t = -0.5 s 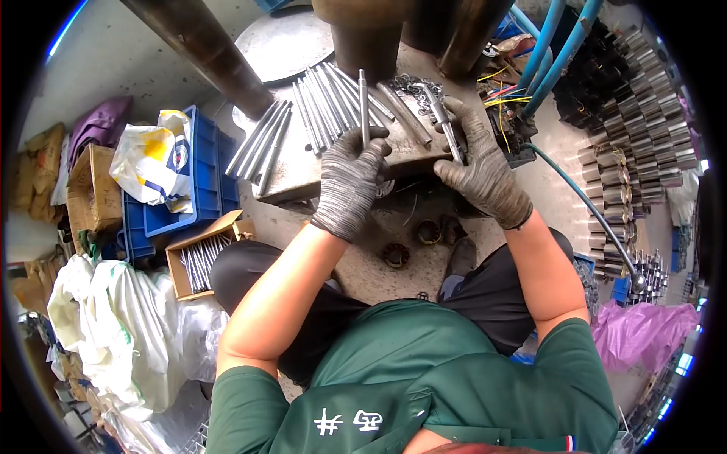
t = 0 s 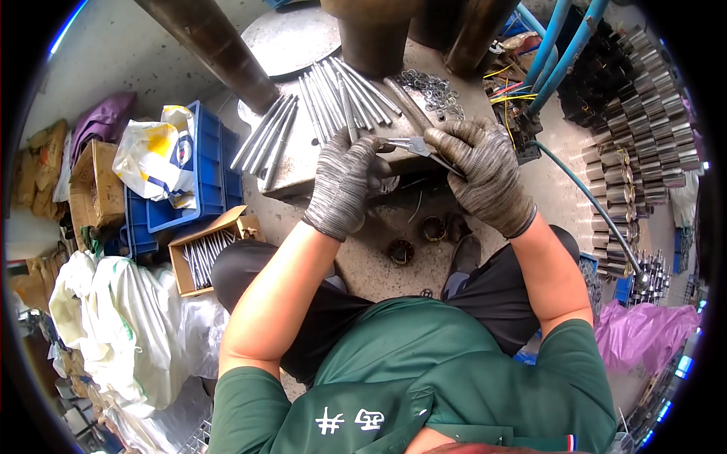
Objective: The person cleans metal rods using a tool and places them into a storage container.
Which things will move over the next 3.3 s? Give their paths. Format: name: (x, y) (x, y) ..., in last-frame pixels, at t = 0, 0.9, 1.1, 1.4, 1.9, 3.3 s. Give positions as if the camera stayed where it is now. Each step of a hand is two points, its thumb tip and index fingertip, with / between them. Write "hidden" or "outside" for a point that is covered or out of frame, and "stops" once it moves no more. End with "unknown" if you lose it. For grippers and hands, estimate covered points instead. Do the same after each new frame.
silver metal rod: (350, 117) (380, 118) (389, 131) (394, 148) (403, 166) hidden
metal snap-ring pliers: (423, 149) (466, 124) (460, 131) (454, 153) (438, 178) (489, 104)
left hand: (374, 137)/(374, 140) (367, 140)/(378, 123) (375, 152)/(383, 131) (374, 165)/(386, 141) (394, 167)/(403, 160) (284, 130)/(281, 115)
right hand: (456, 167)/(431, 134) (464, 142)/(460, 111) (464, 149)/(459, 118) (468, 171)/(453, 138) (455, 195)/(436, 163) (482, 138)/(471, 118)

